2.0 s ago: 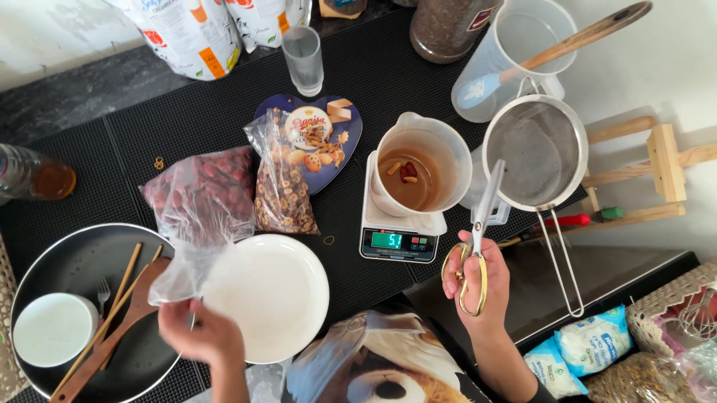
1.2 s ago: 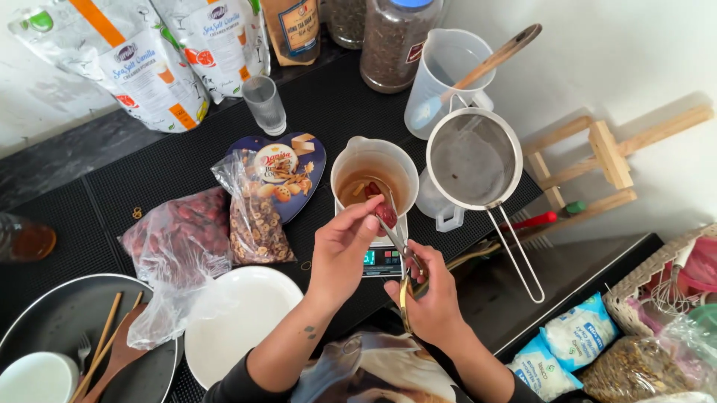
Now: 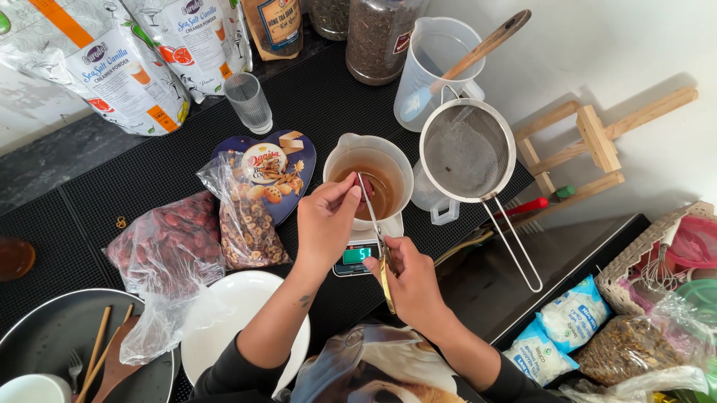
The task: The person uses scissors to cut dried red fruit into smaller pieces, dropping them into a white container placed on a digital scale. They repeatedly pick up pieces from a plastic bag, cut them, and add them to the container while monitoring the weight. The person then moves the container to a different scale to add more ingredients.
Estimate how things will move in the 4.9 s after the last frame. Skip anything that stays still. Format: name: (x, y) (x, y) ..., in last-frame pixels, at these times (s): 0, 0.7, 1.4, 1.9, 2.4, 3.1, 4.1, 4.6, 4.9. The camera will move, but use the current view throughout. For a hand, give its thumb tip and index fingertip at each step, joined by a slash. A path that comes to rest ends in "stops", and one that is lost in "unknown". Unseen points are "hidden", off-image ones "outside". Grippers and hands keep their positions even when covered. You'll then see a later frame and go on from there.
gold-handled scissors: (381, 246) (385, 241) (379, 244) (378, 241) (376, 242) (380, 240) (395, 233) (382, 238) (380, 238)
left hand: (357, 190)/(354, 172) (354, 189)/(356, 171) (357, 189)/(355, 179) (358, 191)/(355, 184) (354, 186)/(352, 181) (362, 193)/(361, 182) (354, 185)/(359, 179) (358, 191)/(359, 185) (354, 192)/(356, 188)
right hand: (367, 260)/(381, 245) (381, 256)/(377, 243) (367, 261)/(379, 236) (369, 261)/(378, 244) (369, 260)/(369, 243) (372, 261)/(377, 239) (380, 248)/(391, 230) (371, 267)/(383, 237) (370, 267)/(380, 244)

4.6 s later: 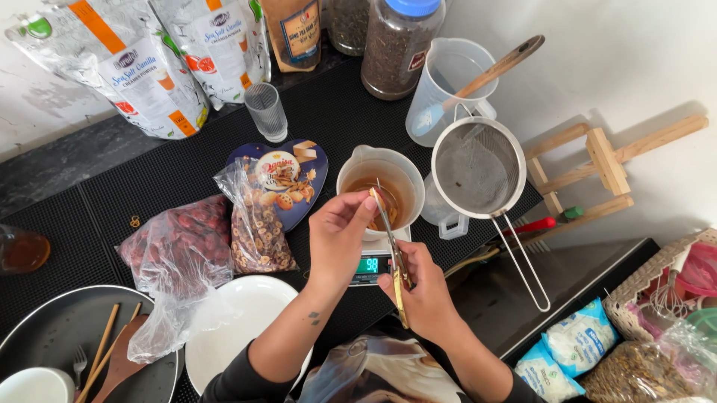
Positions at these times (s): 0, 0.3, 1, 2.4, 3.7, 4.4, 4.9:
gold-handled scissors: (393, 249) (391, 248) (410, 246) (472, 267) outside outside outside
white brown-stained measuring jug: (380, 190) (380, 190) (380, 190) (380, 190) outside outside outside
left hand: (373, 201)/(375, 195) (369, 201)/(371, 198) (311, 177)/(310, 173) (406, 255)/(397, 250) outside outside outside
right hand: (381, 277)/(394, 247) (381, 277)/(390, 254) (411, 261)/(396, 251) (472, 293)/(458, 267) outside outside outside

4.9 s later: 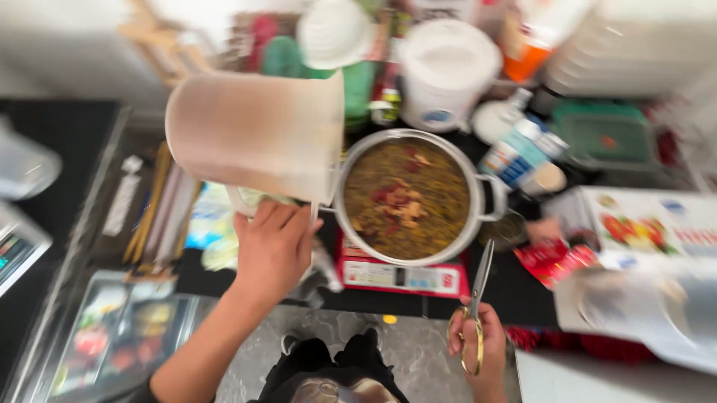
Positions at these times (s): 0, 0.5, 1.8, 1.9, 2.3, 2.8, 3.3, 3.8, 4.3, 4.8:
gold-handled scissors: (473, 310) (285, 275) (7, 232) (9, 230) outside stops
white brown-stained measuring jug: (258, 137) outside outside outside outside stops
left hand: (311, 218)/(304, 220) outside outside outside outside outside outside outside outside outside
right hand: (466, 318)/(460, 303) (284, 289)/(286, 268) (19, 232)/(15, 223) (17, 232)/(19, 222) (13, 262)/(14, 246) (3, 345)/(1, 329) (121, 366)/(128, 345) outside/(227, 387) outside outside

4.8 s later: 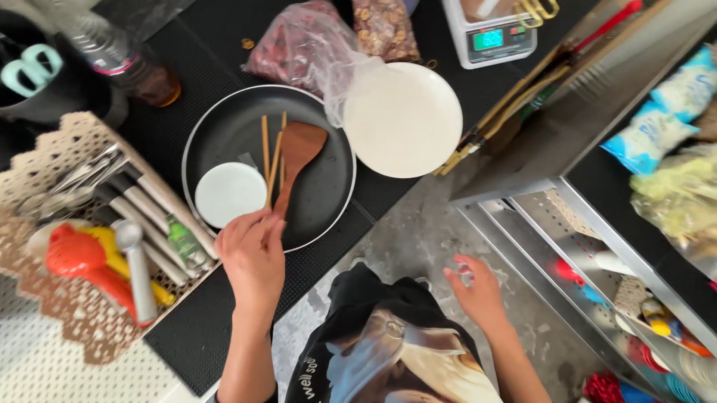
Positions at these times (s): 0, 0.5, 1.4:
left hand: (289, 220)/(278, 232) (354, 230)/(358, 244) (502, 190)/(500, 190)
right hand: (446, 272)/(456, 259) (457, 280)/(464, 268) (519, 256)/(527, 248)

